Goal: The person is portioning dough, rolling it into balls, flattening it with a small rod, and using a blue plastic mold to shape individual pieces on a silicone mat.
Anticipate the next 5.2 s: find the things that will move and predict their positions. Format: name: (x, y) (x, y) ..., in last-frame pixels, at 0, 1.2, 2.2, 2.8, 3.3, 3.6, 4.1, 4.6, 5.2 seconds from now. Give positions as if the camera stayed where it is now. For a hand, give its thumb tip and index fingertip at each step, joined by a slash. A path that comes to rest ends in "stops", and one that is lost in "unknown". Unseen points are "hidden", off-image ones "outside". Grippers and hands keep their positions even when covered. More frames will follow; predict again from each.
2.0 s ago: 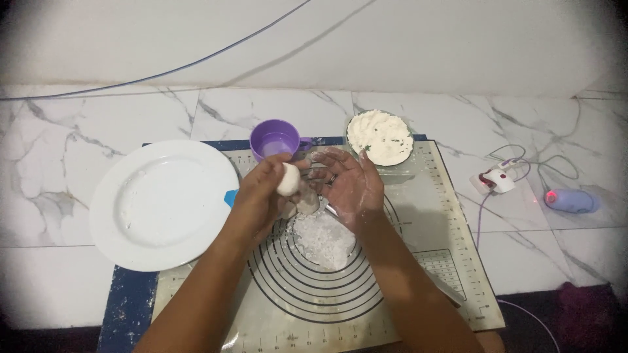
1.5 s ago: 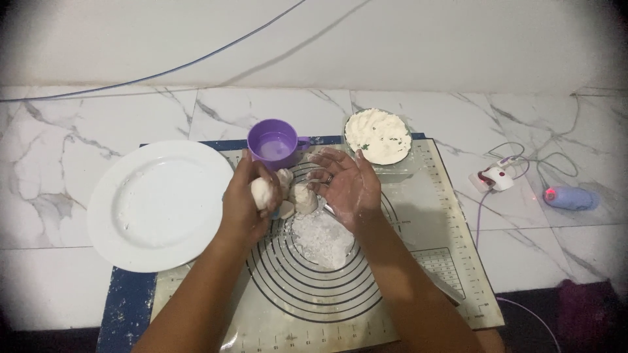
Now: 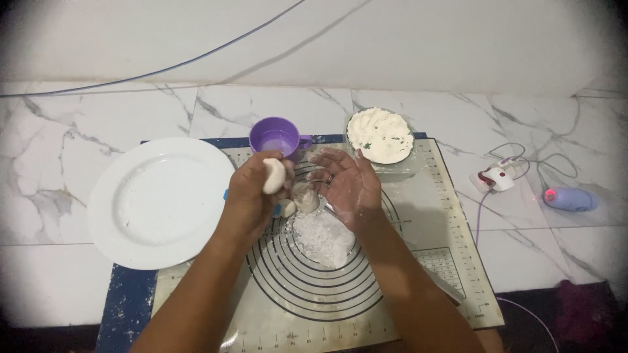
white dough piece: (274, 176) (262, 190) (256, 194) (263, 188) (256, 193) (254, 201) (278, 197) (301, 184) (301, 185)
left hand: (262, 158)/(280, 156) (266, 165)/(267, 175) (242, 150)/(257, 185) (259, 158)/(268, 161) (230, 145)/(257, 179) (221, 149)/(248, 187) (244, 151)/(284, 169) (306, 189)/(307, 172) (308, 193)/(303, 178)
right hand: (362, 149)/(328, 150) (355, 151)/(326, 150) (352, 153)/(324, 152) (352, 153)/(324, 151) (350, 154)/(323, 154) (350, 153)/(324, 153) (277, 220)/(278, 177) (292, 197)/(301, 165) (291, 198)/(300, 169)

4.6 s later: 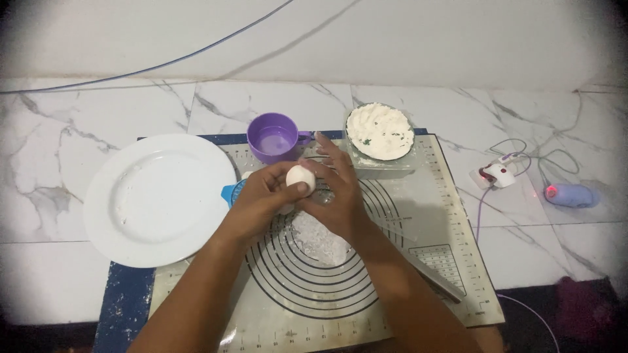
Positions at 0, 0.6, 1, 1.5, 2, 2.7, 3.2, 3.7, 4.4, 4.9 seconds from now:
white dough piece: (300, 180) (300, 181) (303, 181) (302, 183) (305, 174) (307, 176) (308, 171) (308, 172) (310, 178) (312, 179)
left hand: (306, 186)/(307, 168) (307, 189)/(302, 174) (298, 176)/(301, 162) (300, 178)/(297, 168) (299, 176)/(295, 160) (306, 185)/(296, 167) (308, 183)/(298, 162) (306, 183)/(299, 160) (310, 185)/(299, 169) (310, 184)/(305, 165)
right hand: (291, 193)/(300, 160) (290, 194)/(300, 164) (289, 194)/(303, 165) (287, 199)/(302, 166) (299, 187)/(307, 154) (307, 173)/(307, 172) (316, 163)/(311, 167) (313, 166)/(313, 168) (312, 170)/(309, 176) (308, 171)/(308, 169)

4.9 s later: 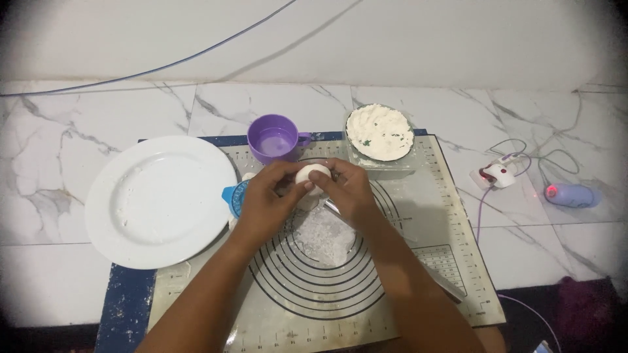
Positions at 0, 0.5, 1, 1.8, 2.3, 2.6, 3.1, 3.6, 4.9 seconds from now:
left hand: (312, 184)/(306, 166) (311, 183)/(307, 164) (305, 182)/(305, 169) (306, 186)/(302, 170) (306, 186)/(299, 168) (306, 183)/(297, 161) (308, 187)/(301, 168) (303, 181)/(295, 165) (302, 180)/(293, 159)
right hand: (310, 171)/(310, 170) (308, 169)/(310, 178) (308, 173)/(308, 179) (308, 174)/(307, 184) (312, 169)/(313, 182) (308, 166)/(306, 178) (312, 170)/(315, 183) (307, 178)/(304, 178) (313, 168)/(312, 164)

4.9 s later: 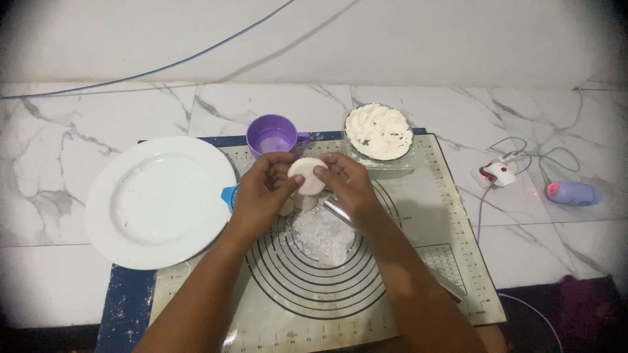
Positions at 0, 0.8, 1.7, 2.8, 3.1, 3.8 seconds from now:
left hand: (300, 179)/(291, 158) (303, 180)/(291, 163) (303, 181)/(300, 167) stops
right hand: (311, 167)/(310, 163) (312, 166)/(311, 153) (311, 173)/(307, 169) (311, 164)/(310, 157) (310, 164)/(305, 172) (309, 165)/(306, 175)

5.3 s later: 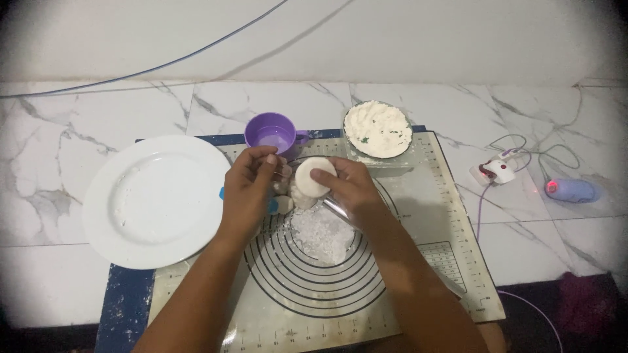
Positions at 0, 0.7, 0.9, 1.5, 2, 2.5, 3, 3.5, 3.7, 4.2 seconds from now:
white dough piece: (315, 176) (325, 257) (325, 257) (325, 257) (325, 257) (325, 257) (325, 257) (330, 264) (344, 263) (340, 257)
metal rolling rod: (339, 211) (388, 240) (383, 237) (341, 229) (344, 235) (348, 256) (359, 250) (378, 227) (387, 228) (350, 233)
left hand: (272, 158)/(277, 150) (280, 162)/(285, 152) (296, 177)/(297, 163) (320, 231)/(305, 218) (320, 246)/(315, 214) (324, 294)/(323, 247) (319, 324)/(318, 309) (328, 272)/(319, 252) (325, 283)/(336, 263) (308, 240)/(306, 220)
right hand: (311, 170)/(308, 168) (387, 260)/(397, 236) (393, 256)/(391, 237) (349, 236)/(340, 226) (344, 235)/(332, 217) (352, 269)/(339, 240) (370, 257)/(358, 244) (386, 244)/(377, 223) (393, 247)/(388, 221) (366, 238)/(355, 229)

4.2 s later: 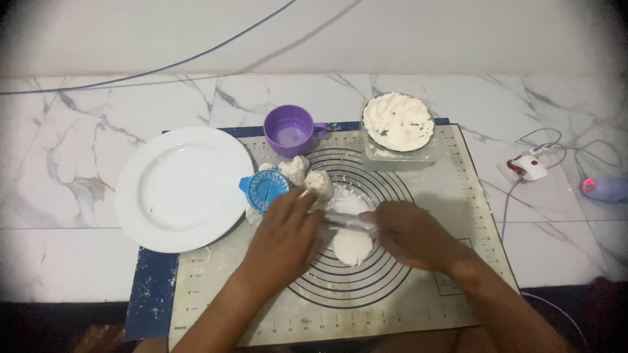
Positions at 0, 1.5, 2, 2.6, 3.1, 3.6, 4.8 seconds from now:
white dough piece: (352, 245) (352, 245) (354, 249) (338, 249) stops
metal rolling rod: (363, 225) (384, 248) (393, 226) (370, 238) (350, 231) (351, 252) (404, 222)
left hand: (321, 231)/(320, 211) (340, 303)/(338, 286) (355, 257)/(344, 233) (333, 261)/(316, 238) (335, 244)/(333, 204) (326, 286)/(330, 238) (336, 250)/(326, 230)
right hand: (380, 230)/(369, 222) (387, 253)/(380, 244) (397, 240)/(391, 221) (380, 255)/(369, 231) (354, 233)/(343, 219) (348, 263)/(343, 232) (404, 232)/(402, 211)

